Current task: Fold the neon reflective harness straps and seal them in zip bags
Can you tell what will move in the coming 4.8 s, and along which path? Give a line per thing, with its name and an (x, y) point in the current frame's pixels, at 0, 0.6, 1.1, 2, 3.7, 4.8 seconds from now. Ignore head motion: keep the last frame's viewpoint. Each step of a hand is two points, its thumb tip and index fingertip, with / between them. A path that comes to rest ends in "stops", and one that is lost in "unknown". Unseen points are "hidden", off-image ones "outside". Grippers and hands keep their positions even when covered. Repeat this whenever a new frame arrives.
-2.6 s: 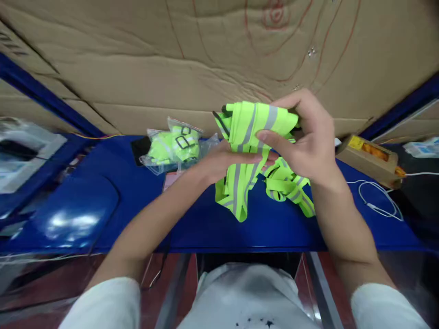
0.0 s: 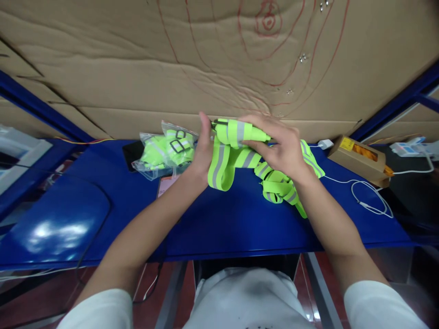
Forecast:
neon reflective harness: (235, 146) (232, 134) (234, 137) (272, 160) hidden (264, 192)
clear zip bag: hidden (219, 168) (219, 168) (219, 168) (254, 189) (254, 188)
left hand: (206, 106)/(249, 124) (239, 127)/(239, 116) (227, 126)/(230, 110) (222, 180)/(221, 173) (257, 194)/(251, 144) (262, 211)/(261, 158)
right hand: (246, 143)/(237, 122) (249, 127)/(247, 103) (231, 143)/(233, 123) (273, 162)/(279, 148) unknown

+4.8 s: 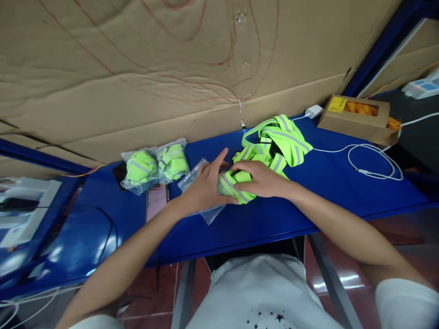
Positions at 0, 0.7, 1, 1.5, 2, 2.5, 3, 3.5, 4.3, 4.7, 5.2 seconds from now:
neon reflective harness: (237, 186) (234, 190) (240, 179) (240, 174) (238, 188) (238, 186) (239, 192) (239, 197) (227, 188) (221, 186) (221, 196)
clear zip bag: (206, 190) (194, 208) (193, 201) (195, 207) (190, 209) (197, 214) (197, 215) (201, 217) (196, 215) (196, 198) (178, 194)
left hand: (240, 205)/(228, 150) (236, 208)/(237, 159) (236, 186)/(226, 160) (235, 190)/(236, 177) (230, 190)/(231, 185) (226, 203)/(235, 177) (233, 197)/(230, 169) (238, 201)/(235, 173) (230, 189)/(226, 164) (224, 200)/(214, 158) (215, 203)/(223, 180)
right hand: (238, 186)/(230, 177) (229, 193)/(222, 180) (232, 177)/(229, 162) (231, 172)/(232, 158) (232, 188)/(228, 179) (232, 183)/(228, 173) (230, 186)/(230, 181) (228, 191)/(228, 188) (222, 189)/(221, 171) (229, 189)/(215, 180) (218, 223)/(209, 220)

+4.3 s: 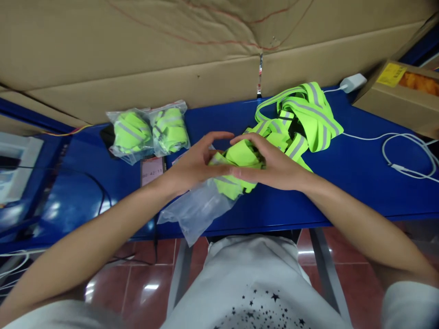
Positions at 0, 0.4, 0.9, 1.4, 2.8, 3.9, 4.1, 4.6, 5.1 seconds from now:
neon reflective harness: (237, 169) (229, 167) (228, 178) (227, 175) (231, 171) (226, 171) (226, 171) (232, 170) (232, 168)
clear zip bag: (199, 203) (204, 183) (184, 172) (185, 170) (193, 170) (207, 171) (206, 170) (213, 171) (221, 171)
left hand: (241, 172)/(236, 139) (232, 184)/(223, 130) (219, 186)/(234, 159) (213, 177)/(220, 148) (231, 177)/(235, 136) (212, 160)/(220, 153) (214, 161)/(221, 152) (218, 167)/(227, 158) (228, 169)/(228, 155)
right hand: (232, 171)/(231, 147) (239, 171)/(224, 159) (223, 208)/(213, 206) (219, 201)/(215, 169) (236, 170)/(226, 160) (241, 179)/(214, 162) (243, 179)/(215, 160) (248, 172)/(225, 162) (236, 175)/(228, 166)

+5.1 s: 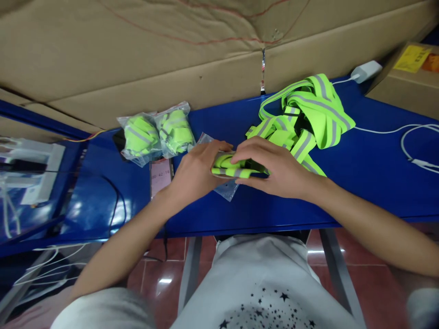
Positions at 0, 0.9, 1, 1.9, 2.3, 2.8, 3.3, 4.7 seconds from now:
neon reflective harness: (237, 167) (206, 173) (203, 175) (216, 190) (216, 189) (215, 186) (217, 189) (222, 196)
clear zip bag: (225, 171) (203, 163) (198, 166) (217, 186) (217, 186) (217, 183) (219, 186) (222, 194)
left hand: (233, 169)/(232, 154) (225, 155)/(203, 126) (210, 151)/(191, 129) (208, 167)/(205, 170) (205, 166)/(215, 163) (207, 167)/(209, 173) (209, 170)/(212, 175) (217, 181)/(224, 182)
right hand: (240, 175)/(232, 166) (200, 170)/(182, 152) (219, 164)/(202, 137) (239, 162)/(237, 151) (240, 164)/(242, 163) (242, 162)/(246, 160) (243, 166)/(243, 163) (232, 179)/(227, 176)

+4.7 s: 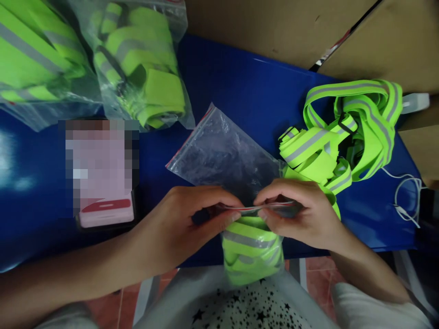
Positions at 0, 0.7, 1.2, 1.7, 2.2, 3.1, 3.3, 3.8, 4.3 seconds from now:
neon reflective harness: (251, 249) (251, 256) (252, 251) (252, 252) (249, 261) (251, 271) (254, 273) (250, 273) (249, 273)
clear zip bag: (252, 245) (251, 252) (252, 247) (251, 249) (253, 256) (255, 267) (257, 267) (254, 268) (253, 267)
left hand: (239, 212)/(247, 214) (241, 217)/(241, 223) (237, 209)/(244, 212) (240, 210)/(239, 215) (239, 220)/(246, 222) (237, 242)/(244, 246) (235, 250)/(240, 252) (239, 250)/(244, 247) (239, 250)/(247, 252)
right hand: (261, 212)/(258, 210) (250, 222)/(249, 216) (251, 217)/(249, 213) (251, 216)/(250, 215) (264, 225)/(256, 227) (259, 244)/(251, 235) (256, 243)/(247, 233) (254, 239)/(252, 235) (250, 233)/(252, 228)

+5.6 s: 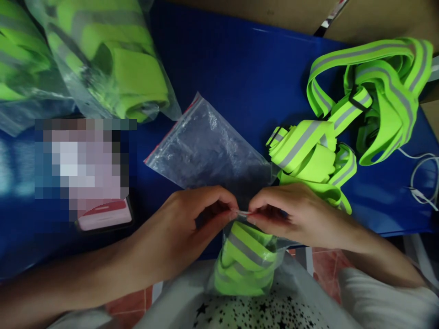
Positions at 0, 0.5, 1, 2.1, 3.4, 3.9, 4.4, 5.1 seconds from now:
neon reflective harness: (246, 259) (247, 263) (239, 265) (224, 63) stops
clear zip bag: (247, 255) (248, 259) (239, 258) (227, 56) stops
neon reflective harness: (310, 161) (310, 161) (310, 161) (310, 175) (326, 167) (309, 188) (331, 180) (312, 197)
left hand: (235, 210)/(238, 216) (235, 221)/(240, 225) (231, 222)/(235, 228) (211, 202)/(232, 189) (303, 165)/(284, 167) (317, 196)/(293, 197) (330, 210)/(294, 143) (310, 130)/(298, 143)
right hand: (250, 222)/(252, 217) (249, 230)/(245, 220) (259, 238)/(253, 224) (378, 130)/(358, 105) unknown

